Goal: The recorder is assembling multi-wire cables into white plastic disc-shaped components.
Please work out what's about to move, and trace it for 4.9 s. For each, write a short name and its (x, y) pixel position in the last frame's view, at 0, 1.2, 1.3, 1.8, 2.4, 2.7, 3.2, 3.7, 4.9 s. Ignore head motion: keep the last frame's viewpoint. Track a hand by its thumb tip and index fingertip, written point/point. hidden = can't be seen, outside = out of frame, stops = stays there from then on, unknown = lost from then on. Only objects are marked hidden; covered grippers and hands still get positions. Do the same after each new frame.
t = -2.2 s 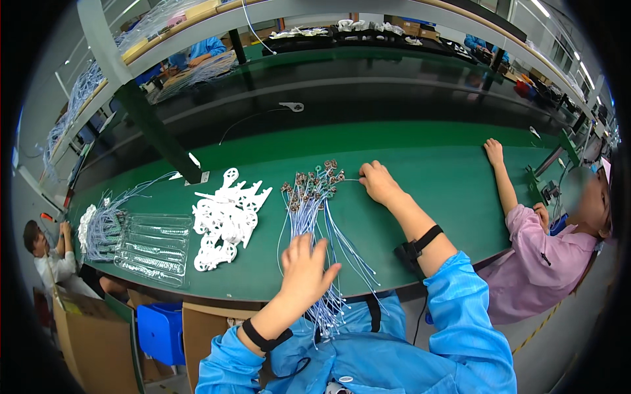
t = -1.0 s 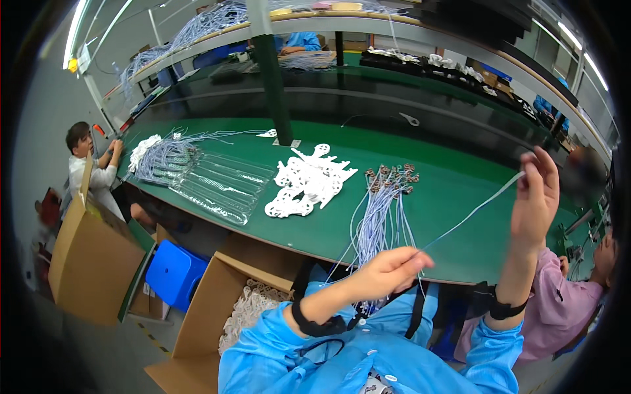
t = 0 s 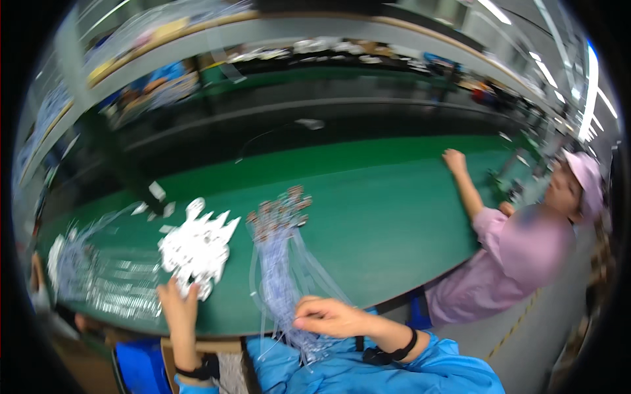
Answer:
white plastic disc component: (185, 283) (262, 334) (259, 336) (278, 337) (282, 337) (256, 338) (216, 354) (200, 365) (250, 352)
blue-white cable with round metal end: (294, 323) (306, 335) (304, 337) (303, 344) (262, 336) (231, 344) (242, 364) (220, 357) (236, 358)
left hand: (190, 290)/(173, 281) (251, 347)/(250, 308) (250, 348)/(250, 309) (289, 356)/(268, 319) (287, 353)/(270, 322) (239, 341)/(249, 330) (206, 352)/(205, 346) (191, 375)/(188, 352) (253, 373)/(239, 333)
right hand: (300, 326)/(298, 325) (311, 344)/(304, 338) (311, 345)/(305, 340) (314, 348)/(310, 346) (296, 344)/(292, 339) (259, 353)/(256, 342) (214, 331)/(201, 315) (231, 355)/(225, 349) (268, 350)/(260, 345)

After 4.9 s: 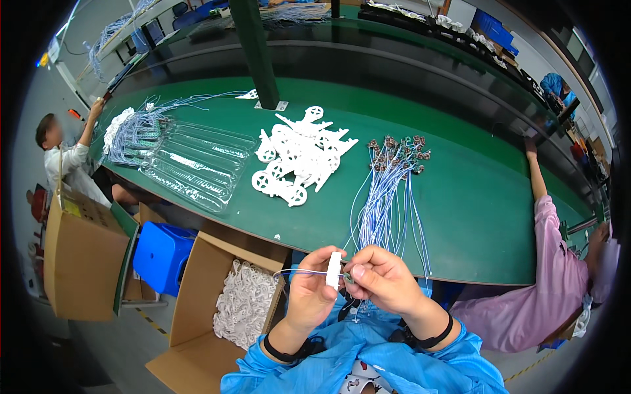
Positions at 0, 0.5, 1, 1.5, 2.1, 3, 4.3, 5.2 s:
white plastic disc component: (334, 270) (348, 277) (371, 284) (356, 270) (325, 279) (326, 292) (333, 300) (338, 296)
blue-white cable with round metal end: (314, 272) (311, 274) (316, 291) (321, 266) (332, 279) (334, 283) (335, 295) (339, 291)
left hand: (328, 294)/(329, 247) (353, 306)/(342, 256) (385, 304)/(363, 265) (357, 288)/(352, 257) (319, 292)/(331, 256) (308, 295)/(332, 251) (313, 310)/(336, 265) (322, 308)/(339, 266)
right hand: (356, 274)/(349, 267) (364, 282)/(354, 272) (386, 288)/(377, 278) (359, 283)/(363, 267) (340, 288)/(337, 273) (342, 293)/(335, 276) (347, 304)/(344, 291) (351, 302)/(348, 288)

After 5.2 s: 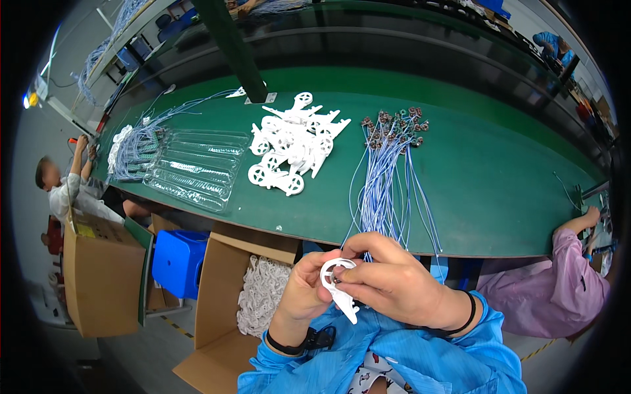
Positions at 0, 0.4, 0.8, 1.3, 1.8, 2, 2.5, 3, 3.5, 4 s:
white plastic disc component: (337, 284) (338, 277) (335, 268) (356, 263) (367, 251) (370, 250) (364, 265) (396, 175) (422, 65) (459, 98)
blue-white cable with round metal end: (336, 279) (336, 271) (334, 259) (355, 252) (367, 242) (371, 240) (357, 229) (341, 217) (357, 79) (442, 70)
left hand: (321, 297)/(336, 252) (322, 287)/(336, 241) (309, 275)/(332, 229) (340, 264)/(355, 225) (358, 255)/(368, 218) (364, 251)/(370, 214) (362, 270)/(361, 223) (313, 270)/(325, 264) (294, 144)/(293, 142) (300, 181)/(296, 180)
right hand: (348, 291)/(343, 276) (348, 281)/(342, 266) (359, 264)/(347, 246) (366, 264)/(360, 244) (371, 253)/(375, 243) (373, 249)/(377, 240) (369, 270)/(358, 240) (405, 178)/(401, 155) (434, 68)/(435, 56) (463, 104)/(464, 96)

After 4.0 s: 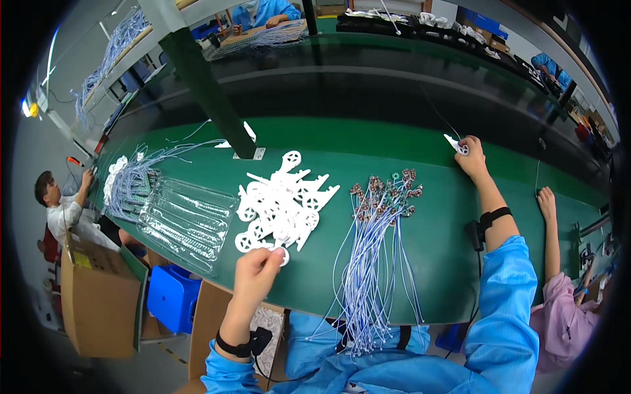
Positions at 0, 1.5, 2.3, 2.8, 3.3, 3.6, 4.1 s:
white plastic disc component: (457, 146) hidden (516, 228) (516, 228) hidden hidden hidden
white plastic disc component: (280, 255) (298, 297) (348, 304) (358, 316) (340, 298) (338, 302) (340, 295)
blue-white cable with round metal end: hidden (415, 207) (472, 341) (477, 288) (455, 319) (438, 330) (444, 317)
left hand: (285, 254)/(281, 252) (284, 299)/(298, 273) (330, 306)/(347, 278) (339, 315)/(363, 289) (324, 299)/(339, 277) (327, 304)/(336, 278) (328, 298)/(344, 280)
right hand: (461, 153)/(462, 143) (541, 208)/(531, 193) (573, 329)/(569, 328) (585, 288)/(583, 281) (568, 323)/(562, 319) (538, 361)/(537, 349) (542, 353)/(543, 334)

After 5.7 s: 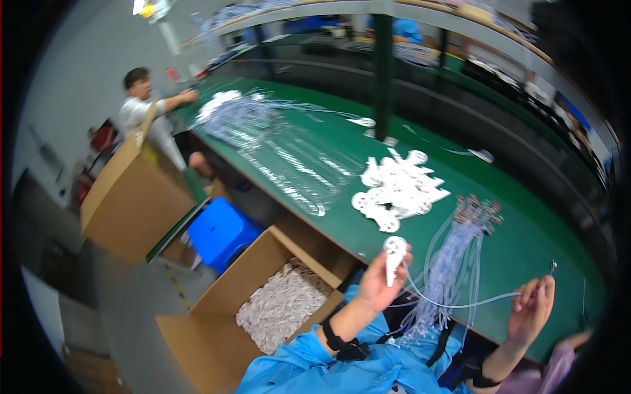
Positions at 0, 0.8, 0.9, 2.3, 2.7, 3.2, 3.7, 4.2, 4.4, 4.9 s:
white plastic disc component: (394, 256) (430, 289) (427, 293) (309, 278) (305, 275) (379, 306) (401, 313) (416, 321) (425, 327) (418, 318)
blue-white cable with round metal end: (468, 304) (423, 343) (419, 347) (382, 266) (377, 268) (363, 310) (375, 321) (384, 320) (383, 333) (396, 312)
left hand: (382, 254)/(398, 244) (419, 296)/(429, 275) (417, 296)/(427, 276) (293, 281)/(310, 262) (292, 282)/(316, 259) (383, 327)/(372, 290) (402, 333)/(397, 294) (417, 342)/(415, 302) (422, 345)/(425, 309) (411, 340)/(422, 300)
right hand: (542, 286)/(540, 279) (440, 314)/(439, 323) (441, 316)/(440, 324) (418, 263)/(411, 257) (417, 283)/(422, 272) (389, 312)/(406, 278) (433, 312)/(431, 287) (426, 328)/(426, 311) (433, 334)/(429, 320) (414, 332)/(425, 316)

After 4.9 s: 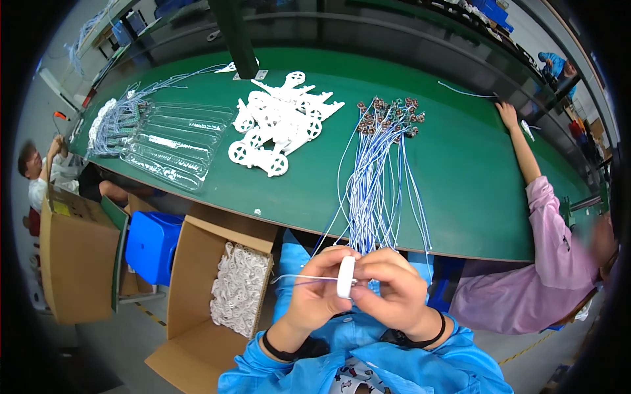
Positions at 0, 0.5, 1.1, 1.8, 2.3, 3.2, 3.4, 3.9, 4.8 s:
white plastic disc component: (346, 277) (314, 264) (318, 269) (331, 269) (385, 274) (366, 257) (340, 259) (344, 262) (337, 259)
blue-white cable with round metal end: (314, 278) (320, 269) (323, 265) (332, 268) (332, 313) (323, 270) (319, 263) (328, 265) (325, 258)
left hand: (347, 309)/(345, 250) (294, 289)/(330, 247) (297, 284)/(329, 245) (322, 291)/(338, 246) (385, 293)/(371, 256) (370, 284)/(354, 239) (340, 285)/(337, 232) (345, 294)/(340, 229) (331, 273)/(340, 225)
right hand: (351, 295)/(355, 272) (328, 284)/(334, 261) (333, 280)/(338, 259) (345, 280)/(343, 264) (393, 280)/(384, 267) (370, 268)/(368, 258) (357, 272)/(355, 249) (364, 279)/(364, 261) (356, 270)/(356, 254)

